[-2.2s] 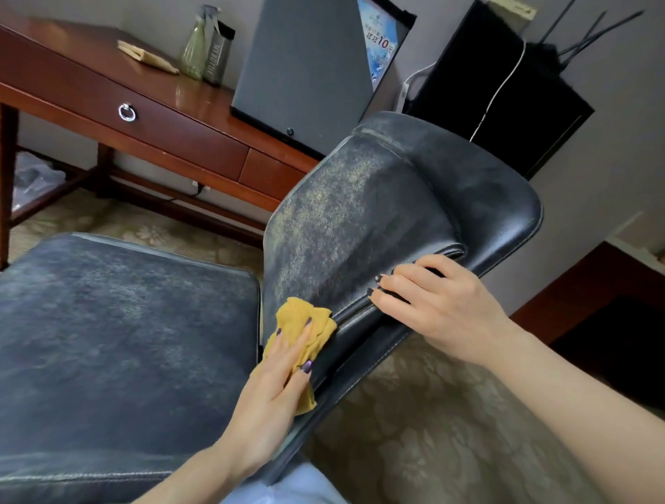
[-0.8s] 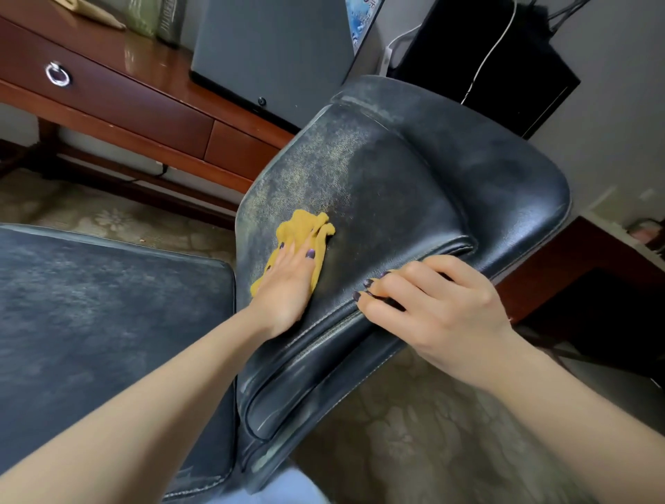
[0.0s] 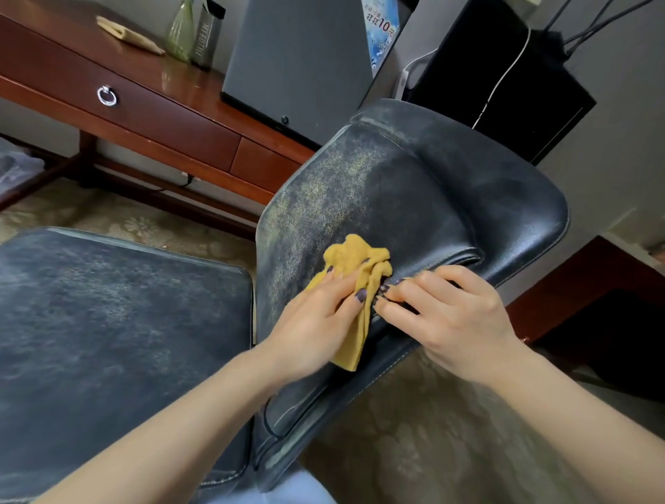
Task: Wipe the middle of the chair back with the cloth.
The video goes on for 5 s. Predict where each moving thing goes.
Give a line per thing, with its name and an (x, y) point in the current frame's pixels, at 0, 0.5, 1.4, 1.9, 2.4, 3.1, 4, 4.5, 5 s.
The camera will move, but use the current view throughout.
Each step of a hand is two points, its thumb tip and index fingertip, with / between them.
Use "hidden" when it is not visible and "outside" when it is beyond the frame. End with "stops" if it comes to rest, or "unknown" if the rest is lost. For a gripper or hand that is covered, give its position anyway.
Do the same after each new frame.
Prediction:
yellow cleaning cloth: (349, 291) (344, 231) (312, 314) (331, 254) (286, 285) (272, 362) (309, 273) (276, 338) (333, 323)
left hand: (363, 284)/(368, 296) (347, 232)/(355, 250) (316, 305)/(308, 333) (330, 254)/(333, 272) (284, 285)/(293, 299) (268, 339)/(261, 377) (306, 271)/(319, 277) (277, 331)/(294, 346) (357, 294)/(351, 276)
right hand: (398, 285)/(391, 297) (391, 284)/(390, 301) (427, 285)/(396, 298) (406, 284)/(393, 295) (411, 283)/(392, 294) (424, 292)/(389, 294) (415, 289)/(393, 297) (435, 295)/(397, 297) (427, 288)/(396, 295)

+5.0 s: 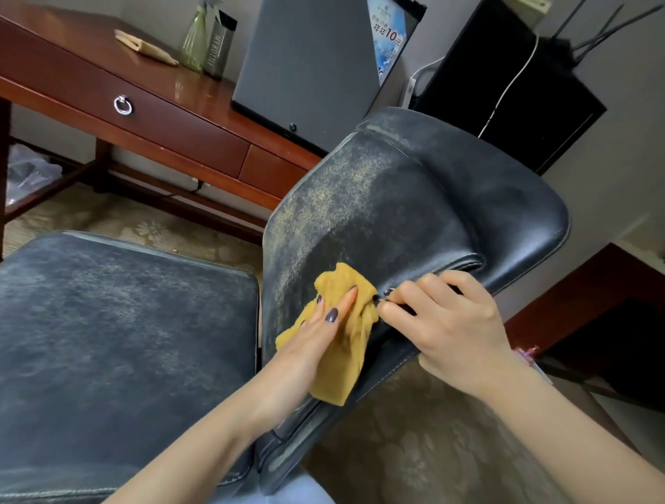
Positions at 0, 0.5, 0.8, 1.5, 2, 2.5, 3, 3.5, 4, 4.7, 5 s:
yellow cleaning cloth: (337, 327) (412, 241) (366, 255) (304, 290) (318, 320) (375, 226) (337, 228) (300, 280) (334, 282) (365, 214) (344, 232)
left hand: (360, 299)/(355, 281) (404, 232)/(432, 231) (380, 250)/(397, 232) (307, 284)/(325, 294) (329, 310)/(342, 286) (390, 207)/(386, 209) (340, 216)/(341, 236) (301, 270)/(304, 299) (341, 276)/(365, 289) (375, 195)/(377, 230) (345, 223)/(343, 251)
right hand: (429, 293)/(398, 300) (422, 286)/(398, 304) (412, 285)/(395, 303) (434, 294)/(397, 300) (433, 297)/(397, 301) (403, 291)/(391, 302) (403, 291)/(393, 306) (415, 293)/(394, 303) (426, 295)/(396, 302) (399, 289)/(390, 304) (400, 290)/(392, 305)

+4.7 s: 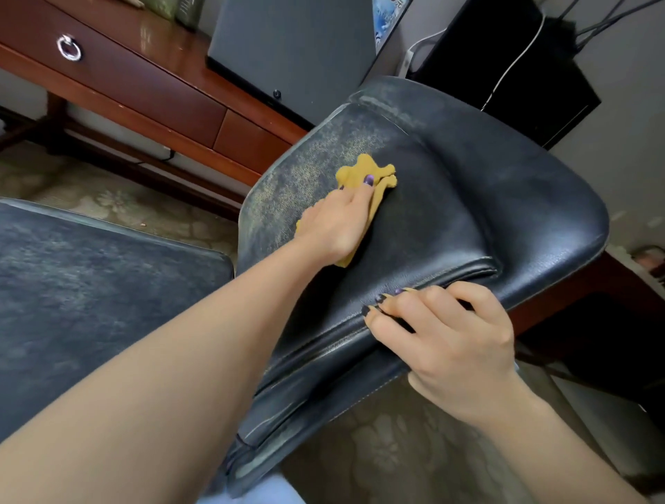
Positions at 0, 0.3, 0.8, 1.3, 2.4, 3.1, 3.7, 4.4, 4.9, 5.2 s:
yellow cleaning cloth: (357, 200) (331, 219) (283, 273) (261, 356) (387, 278) (282, 354) (223, 422) (403, 327) (354, 336) (315, 360)
left hand: (371, 178)/(370, 219) (333, 209)/(330, 242) (286, 267)/(288, 300) (263, 338)/(284, 325) (400, 315)/(427, 268) (295, 371)/(309, 325) (233, 404)/(245, 400) (418, 347)/(436, 321) (359, 360)/(373, 344) (319, 378)/(327, 368)
right hand: (396, 295)/(384, 312) (397, 295)/(386, 313) (415, 301)/(387, 311) (436, 311)/(388, 309) (455, 320)/(412, 312) (425, 305)/(384, 280) (436, 311)/(384, 281) (437, 331)/(422, 244) (463, 322)/(399, 246) (457, 326)/(397, 267)

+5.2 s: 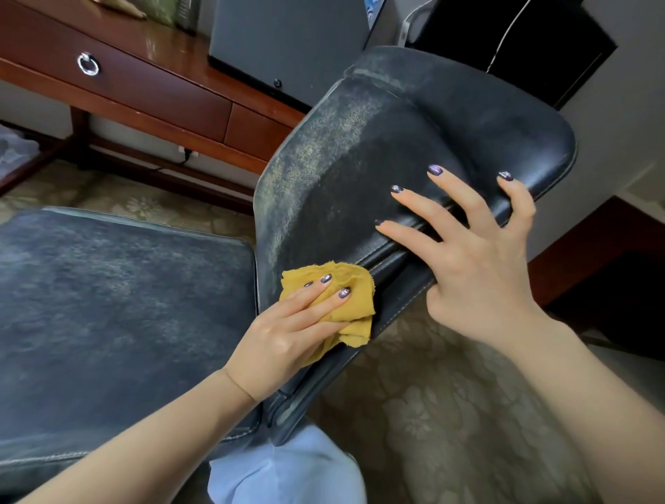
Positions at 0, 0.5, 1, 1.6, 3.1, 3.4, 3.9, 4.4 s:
yellow cleaning cloth: (330, 306) (299, 332) (258, 376) (358, 271) (277, 354) (332, 284) (326, 294) (300, 318)
left hand: (334, 318)/(342, 314) (299, 359)/(310, 350) (241, 376)/(276, 345) (375, 293)/(384, 255) (268, 361)/(291, 352) (317, 302)/(340, 279) (337, 315)/(348, 287) (304, 334)/(315, 310)
right hand: (449, 256)/(394, 214) (445, 261)/(395, 223) (441, 269)/(393, 228) (436, 258)/(397, 220) (440, 294)/(393, 236) (437, 288)/(392, 234) (430, 280)/(391, 230) (432, 276)/(391, 225)

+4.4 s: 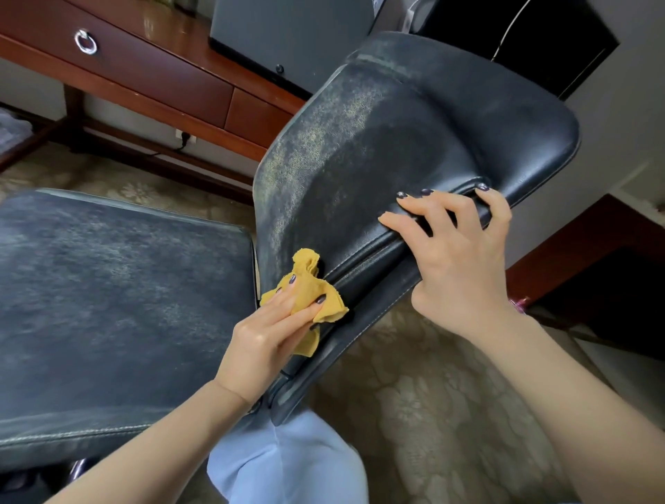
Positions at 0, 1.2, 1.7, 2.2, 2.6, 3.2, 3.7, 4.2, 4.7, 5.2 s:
yellow cleaning cloth: (304, 301) (344, 286) (322, 309) (303, 323) (277, 340) (305, 271) (300, 296) (280, 334) (271, 358) (305, 278)
left hand: (308, 317)/(319, 294) (354, 308)/(359, 301) (327, 322)/(333, 316) (302, 339)/(303, 338) (275, 354)/(278, 354) (302, 282)/(315, 258) (310, 312)/(318, 282) (286, 335)/(291, 312) (274, 351)/(271, 333) (303, 298)/(318, 269)
right hand: (435, 262)/(396, 212) (426, 267)/(395, 214) (430, 259)/(396, 213) (431, 262)/(395, 213) (428, 267)/(395, 214) (428, 271)/(395, 217) (438, 255)/(392, 219) (438, 254)/(396, 215) (436, 266)/(392, 220) (411, 249)/(376, 226)

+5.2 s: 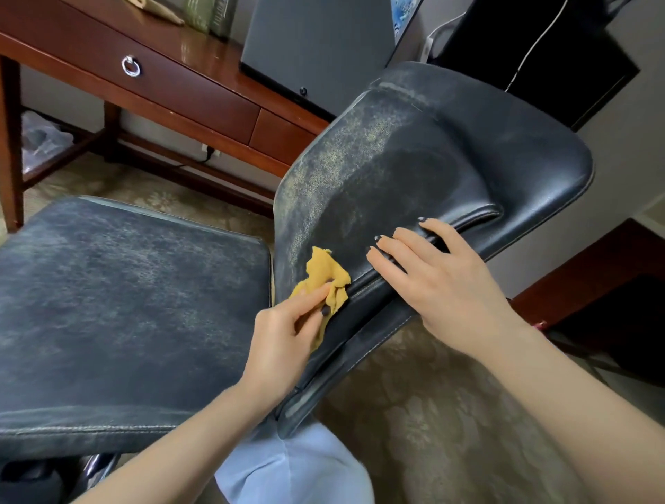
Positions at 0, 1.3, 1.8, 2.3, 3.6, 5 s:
yellow cleaning cloth: (322, 291) (278, 326) (290, 276) (299, 236) (345, 213) (360, 216)
left hand: (319, 310)/(335, 283) (284, 304)/(288, 322) unknown
right hand: (425, 269)/(391, 245) (422, 276)/(385, 265) (417, 271)/(384, 265) (412, 270)/(384, 266) (404, 266)/(382, 261) (413, 269)/(387, 265)

